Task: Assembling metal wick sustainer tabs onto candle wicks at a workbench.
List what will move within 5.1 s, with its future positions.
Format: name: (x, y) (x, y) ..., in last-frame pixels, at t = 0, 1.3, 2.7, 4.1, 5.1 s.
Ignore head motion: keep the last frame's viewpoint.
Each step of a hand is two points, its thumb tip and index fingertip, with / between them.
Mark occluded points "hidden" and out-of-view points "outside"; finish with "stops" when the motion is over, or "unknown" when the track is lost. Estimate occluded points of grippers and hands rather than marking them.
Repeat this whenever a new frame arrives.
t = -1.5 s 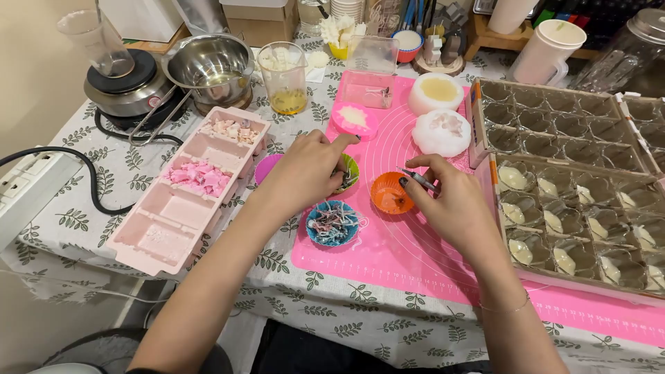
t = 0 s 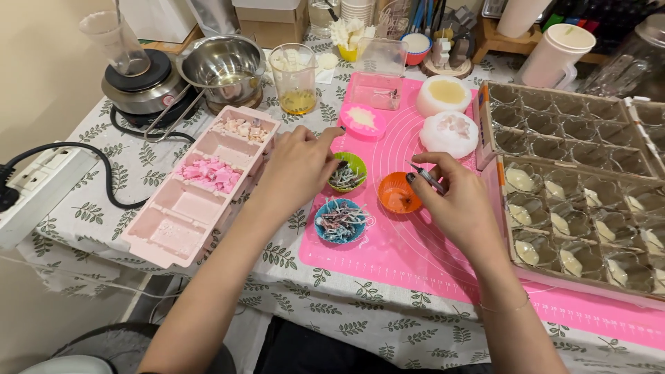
left hand: (336, 163)/(338, 131) (374, 170)/(351, 136) (376, 171)/(351, 135) (377, 174)/(353, 142) (375, 176)/(354, 142)
right hand: (416, 181)/(418, 161) (410, 178)/(397, 156) stops

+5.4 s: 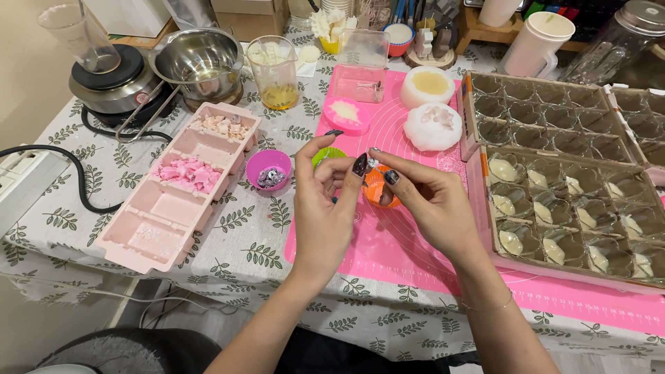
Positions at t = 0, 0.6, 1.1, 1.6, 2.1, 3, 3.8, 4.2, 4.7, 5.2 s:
short candle wick: (370, 163) (373, 165) (373, 163) (374, 161) (378, 158) (371, 163) (372, 167) (374, 169) (387, 161) (386, 160)
round metal sustainer tab: (373, 162) (375, 163) (376, 161) (377, 157) (380, 151) (373, 162) (374, 165) (376, 168) (386, 157) (386, 155)
left hand: (358, 173)/(334, 138) (360, 174)/(334, 139) (360, 174)/(333, 139) (363, 174)/(336, 141) (368, 175)/(343, 148) (354, 168)/(353, 146) (353, 174)/(362, 158) (355, 173)/(365, 154) (382, 184)/(344, 133) (384, 175)/(344, 120)
right hand: (392, 180)/(377, 155) (393, 180)/(378, 155) (393, 173)/(380, 155) (395, 172)/(382, 157) (399, 170)/(384, 151) (400, 178)/(386, 152) (400, 180)/(387, 157) (402, 179)/(386, 162) (405, 172)/(391, 155) (407, 173)/(394, 153)

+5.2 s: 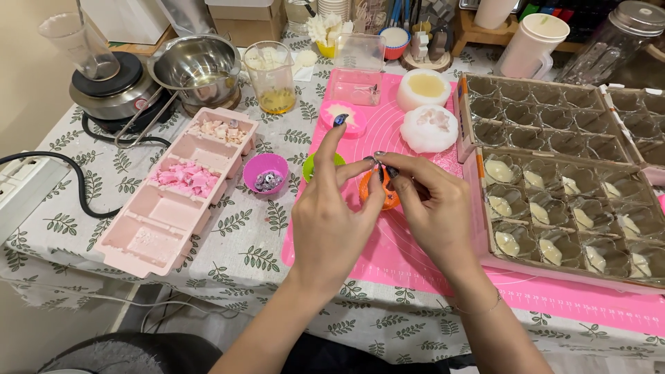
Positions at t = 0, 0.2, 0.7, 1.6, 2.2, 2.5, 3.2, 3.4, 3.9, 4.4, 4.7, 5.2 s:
left hand: (377, 180)/(335, 126) (380, 182)/(334, 124) (376, 179)/(332, 123) (365, 180)/(331, 127) (364, 181)/(343, 134) (362, 177)/(340, 134) (357, 177)/(334, 138) (359, 178)/(336, 140) (360, 177)/(330, 132) (361, 181)/(330, 132) (353, 182)/(316, 133) (308, 207)/(291, 158)
right hand: (400, 177)/(387, 157) (401, 177)/(387, 158) (397, 175)/(383, 161) (400, 176)/(384, 163) (403, 178)/(390, 164) (401, 177)/(385, 161) (396, 183)/(386, 162) (398, 183)/(386, 164) (392, 178)/(382, 164) (395, 179)/(382, 163) (417, 167)/(405, 147) (391, 194)/(388, 180)

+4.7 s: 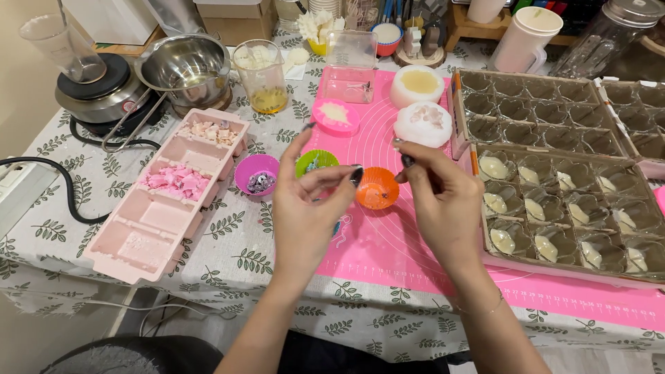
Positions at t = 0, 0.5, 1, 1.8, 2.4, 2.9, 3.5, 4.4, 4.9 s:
slim metal pick tool: hidden hidden (396, 195) (392, 187) (401, 180) (401, 183) stops
left hand: (349, 183)/(311, 132) (304, 208)/(286, 159) (306, 209)/(295, 167) (309, 174)/(300, 138) (298, 165)/(292, 126) (302, 174)/(289, 133) (293, 175)/(286, 135) (297, 158)/(285, 120) (290, 150)/(272, 114)
right hand: (414, 167)/(402, 146) (389, 194)/(386, 179) (381, 201)/(388, 187) (381, 194)/(389, 186) (388, 182)/(393, 172) (386, 184)/(393, 173) (386, 187)/(395, 165) stops

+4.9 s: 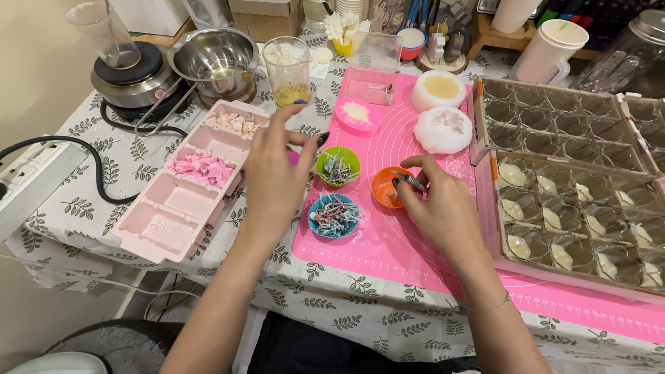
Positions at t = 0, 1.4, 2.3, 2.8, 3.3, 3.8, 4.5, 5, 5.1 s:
thin white candle wick: hidden hidden hidden hidden (318, 159) (274, 157) (322, 196) hidden hidden
left hand: (314, 141)/(300, 105) (314, 147)/(304, 118) (337, 164)/(331, 133) (327, 148)/(320, 117) (318, 167)/(309, 125) (265, 143)/(246, 115) (311, 191)/(306, 156) (307, 166)/(302, 129) (319, 164)/(316, 131)

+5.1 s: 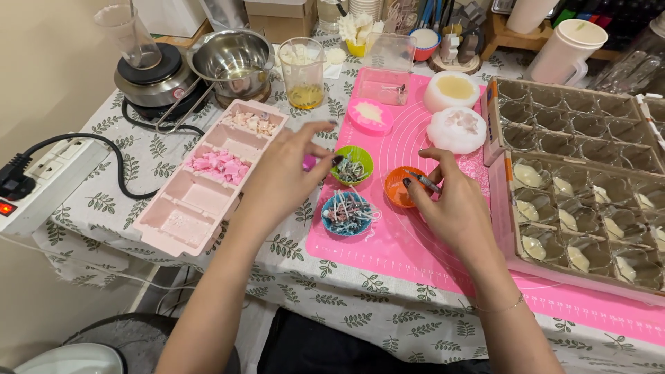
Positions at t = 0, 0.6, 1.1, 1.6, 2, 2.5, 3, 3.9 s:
slim metal pick tool: (427, 183) (426, 182) (427, 183) (428, 180) (429, 176) (429, 170) (435, 170) hidden
short wick with metal tab: hidden hidden (347, 154) (347, 147) (381, 155) (398, 164) (404, 163) (396, 160)
left hand: (333, 160)/(331, 127) (354, 162)/(360, 136) (337, 146)/(342, 116) (330, 144)/(329, 112) (361, 152)/(340, 120) (382, 160)/(367, 133) (390, 165)/(377, 129) (387, 158)/(368, 130)
right hand: (410, 185)/(426, 153) (410, 184)/(425, 153) (409, 183)/(425, 154) (409, 180)/(425, 154) (413, 172)/(392, 156) (412, 179)/(406, 165) (415, 177)/(413, 150) (417, 180)/(404, 155)

